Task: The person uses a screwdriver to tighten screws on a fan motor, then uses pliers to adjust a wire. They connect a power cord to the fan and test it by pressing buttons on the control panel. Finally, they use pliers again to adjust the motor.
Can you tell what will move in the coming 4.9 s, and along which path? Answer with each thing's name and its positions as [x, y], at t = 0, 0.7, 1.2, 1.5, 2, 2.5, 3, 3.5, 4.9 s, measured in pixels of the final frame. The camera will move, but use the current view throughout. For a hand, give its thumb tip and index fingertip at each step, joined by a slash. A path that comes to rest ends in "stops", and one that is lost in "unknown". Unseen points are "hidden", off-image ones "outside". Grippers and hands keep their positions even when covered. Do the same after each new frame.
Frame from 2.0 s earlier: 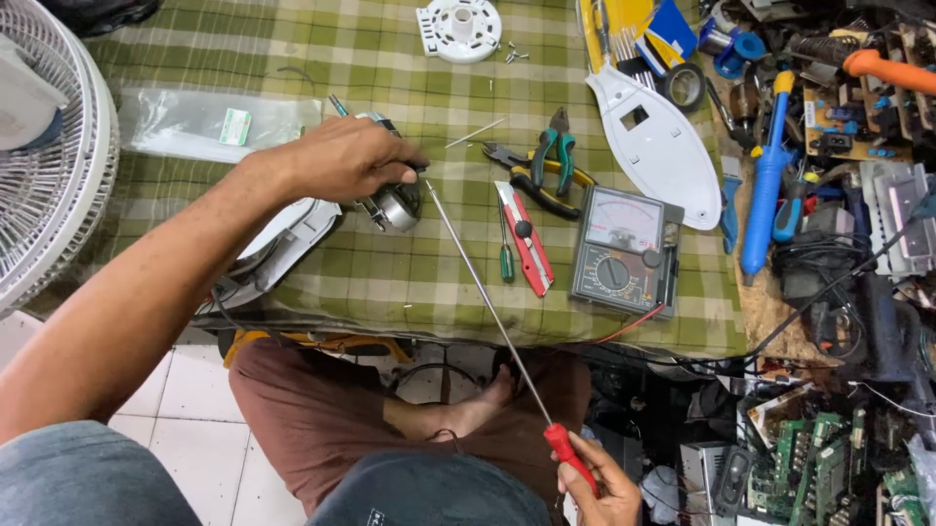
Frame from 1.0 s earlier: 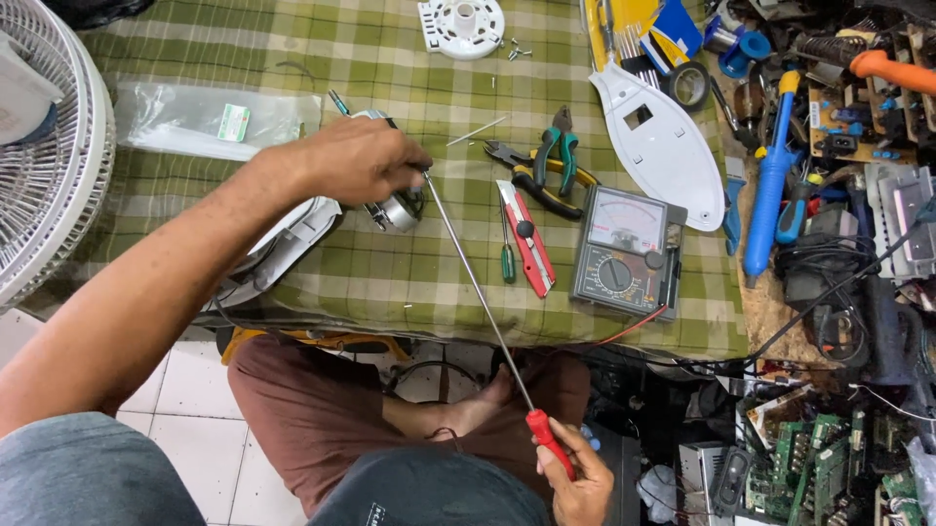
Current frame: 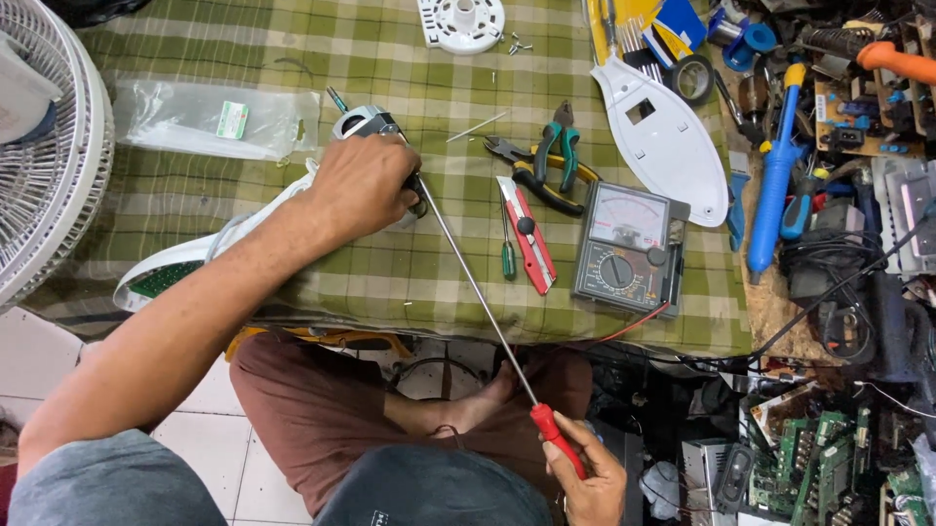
long red-handled screwdriver: [502, 336] [500, 330] [499, 331] [502, 328] [522, 324] [531, 317] [534, 313] [538, 300] [541, 303]
fan motor with white control-panel neck: [263, 222] [274, 221] [273, 221] [273, 220] [292, 219] [296, 220] [291, 220] [289, 225] [295, 220]
left hand: [410, 195]/[391, 184] [412, 195]/[400, 172] [411, 200]/[407, 139] [412, 199]/[406, 138] [392, 172]/[415, 156] [394, 188]/[404, 168] [396, 171]/[402, 167] [393, 175]/[397, 165] [396, 177]/[399, 157]
right hand: [547, 443]/[555, 415] [548, 437]/[556, 409] [545, 438]/[553, 410] [547, 437]/[558, 406] [589, 430]/[589, 394] [598, 422]/[602, 394] [612, 411]/[611, 380] [614, 395]/[622, 378] [602, 402]/[629, 395]

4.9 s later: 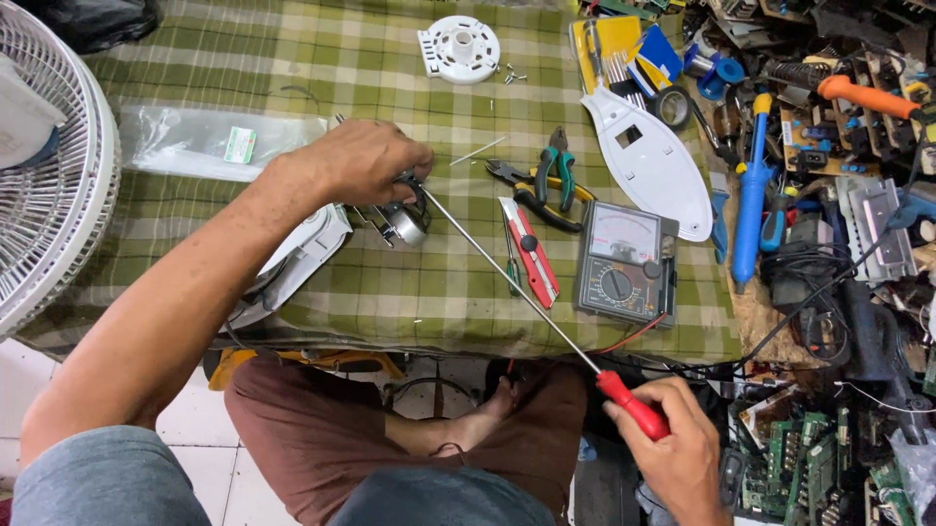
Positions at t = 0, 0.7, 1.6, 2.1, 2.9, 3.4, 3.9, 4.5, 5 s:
left hand: [405, 199]/[408, 180] [410, 200]/[410, 180] [415, 199]/[413, 183] [418, 136]/[395, 165] [407, 197]/[420, 183] [399, 198]/[408, 187] [397, 190]/[408, 186] [395, 184]/[407, 186] [411, 132]/[393, 168]
right hand: [609, 409]/[634, 401] [628, 394]/[627, 381] [619, 404]/[626, 373] [627, 399]/[627, 381] [624, 400]/[626, 368] [619, 407]/[623, 371] [607, 419]/[628, 399] [617, 404]/[616, 382] [625, 396]/[622, 381]

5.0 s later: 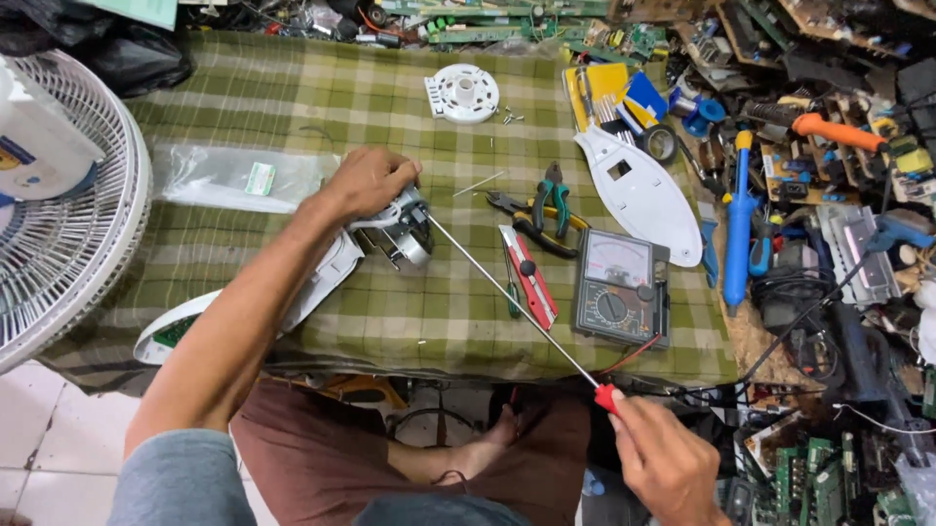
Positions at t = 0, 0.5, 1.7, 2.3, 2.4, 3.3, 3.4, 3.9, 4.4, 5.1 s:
long red-handled screwdriver: [548, 336] [542, 340] [743, 268] [707, 260] stops
fan motor with white control-panel neck: [325, 270] [324, 270] [280, 266] [284, 279] [286, 272] [301, 216] [293, 213] [297, 216] [282, 193] [246, 211]
green-and-black pliers: [551, 199] [551, 199] [551, 199] [551, 199] [551, 199] [551, 199] [551, 199] [557, 190] [489, 304] [467, 297]
left hand: [420, 164]/[402, 196] [416, 164]/[406, 194] [285, 291]/[292, 280] [246, 279]/[322, 256] [268, 260]/[311, 254] [404, 241]/[390, 225] [392, 231]/[355, 206] [407, 237]/[374, 211] [385, 223]/[359, 198] [376, 224]/[347, 199]
right hand: [618, 412]/[615, 397] [611, 414]/[601, 396] [750, 360]/[766, 336] [366, 191]/[401, 147] [363, 204]/[391, 159] [420, 266]/[464, 255] [400, 268]/[444, 244] [543, 207]/[562, 208] [472, 326]/[491, 324] [460, 315]/[472, 308]

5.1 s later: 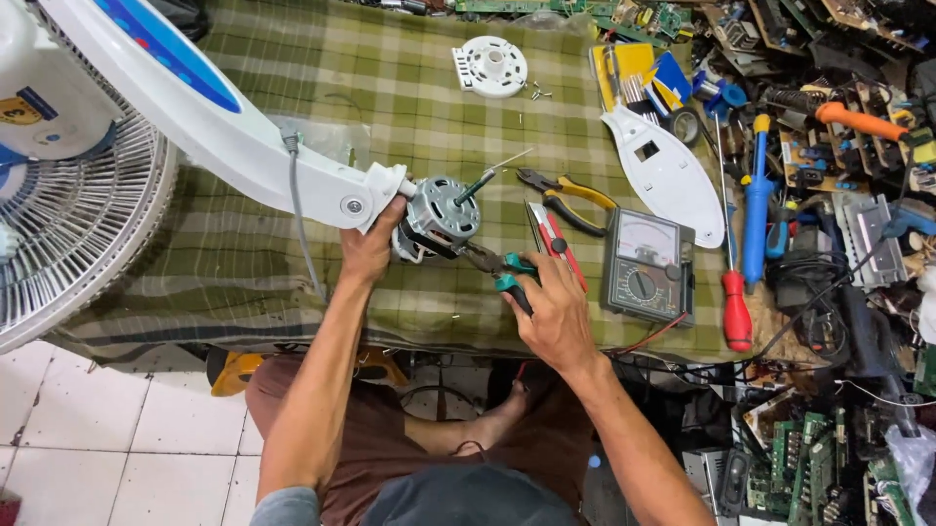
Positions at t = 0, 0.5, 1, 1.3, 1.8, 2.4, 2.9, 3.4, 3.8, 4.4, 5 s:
fan motor with white control-panel neck: [300, 183] [293, 189] [290, 215] [277, 215] [250, 255] [242, 276] [238, 283] [236, 290] [232, 283] [246, 293] [276, 180]
green-and-black pliers: [510, 273] [509, 274] [507, 276] [513, 286] [412, 315] [407, 319] [409, 323] [398, 322] [410, 325] [409, 323] [589, 306]
left hand: [416, 199]/[384, 174] [415, 204]/[390, 176] [401, 210]/[390, 203] [388, 209]/[399, 196] [387, 224]/[369, 192] [378, 239]/[369, 201] [375, 238]/[367, 203] [381, 223]/[363, 203] [371, 227]/[364, 203] [393, 233]/[365, 206] [398, 248]/[418, 230]
right hand: [503, 290]/[515, 284] [499, 293]/[517, 289] [501, 293]/[522, 299] [501, 317]/[517, 316] [436, 330]/[410, 349] [428, 333]/[406, 356] [431, 333]/[407, 358] [423, 337]/[386, 358] [438, 333]/[410, 362] [431, 336]/[407, 371] [573, 332]/[582, 321]

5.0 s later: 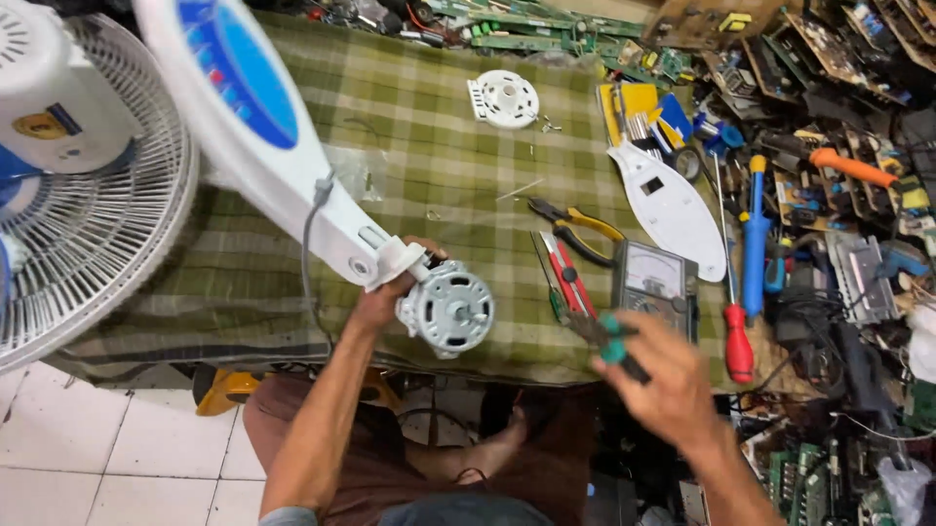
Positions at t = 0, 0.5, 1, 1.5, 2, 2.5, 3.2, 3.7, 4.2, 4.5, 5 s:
fan motor with white control-panel neck: [319, 209] [358, 204] [374, 214] [362, 207] [348, 198] [340, 197] [345, 196] [362, 191] [338, 211] stops
green-and-black pliers: [611, 339] [526, 285] [499, 281] [508, 285] [556, 312] [542, 327] [535, 318] [541, 325] [551, 221] hidden hidden
left hand: [422, 276]/[441, 258] [413, 311]/[453, 296] [416, 319]/[452, 305] [413, 308]/[451, 300] [415, 283]/[443, 277] [404, 279]/[434, 268] [409, 276]/[438, 266] [433, 263]/[448, 258] [447, 207]/[397, 231] [439, 215]/[400, 232] [442, 229]/[405, 230]
right hand: [594, 364]/[602, 353] [533, 261]/[546, 266] [505, 246]/[529, 253] [527, 265]/[540, 274] [577, 292]/[575, 303] [571, 310]/[565, 318] [548, 300]/[562, 310] [569, 335]/[573, 331] [552, 247]/[566, 238] [512, 174]/[501, 164] [498, 191]/[504, 192]

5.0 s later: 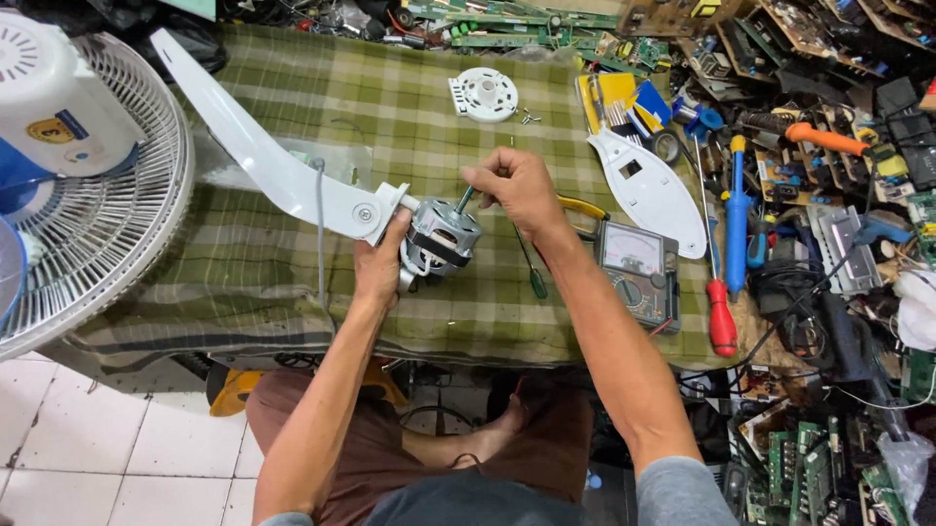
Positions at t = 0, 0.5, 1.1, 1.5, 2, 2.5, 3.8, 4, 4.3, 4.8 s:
fan motor with white control-panel neck: [322, 200] [322, 201] [319, 203] [329, 199] [328, 205] [315, 206] [422, 257] [412, 284] [381, 270] [391, 217]
small green-handled screwdriver: [534, 272] [534, 272] [531, 277] [529, 193] [510, 184] [491, 175] hidden hidden hidden hidden
left hand: [412, 209]/[384, 215] [411, 207]/[379, 216] [407, 206]/[381, 209] [416, 210]/[383, 212] [419, 210]/[386, 211] [410, 220]/[393, 210] [522, 375]/[516, 312] [383, 384]/[353, 295] [316, 372]/[317, 311] [352, 288]/[366, 291]
right hand: [465, 171]/[471, 172] [462, 165]/[472, 178] [524, 254]/[524, 254] [554, 215]/[542, 209] [522, 238]/[498, 216] [506, 221]/[498, 208] [590, 196]/[570, 174] [544, 178]/[520, 156] [438, 133]/[423, 127] [378, 85]/[390, 73]

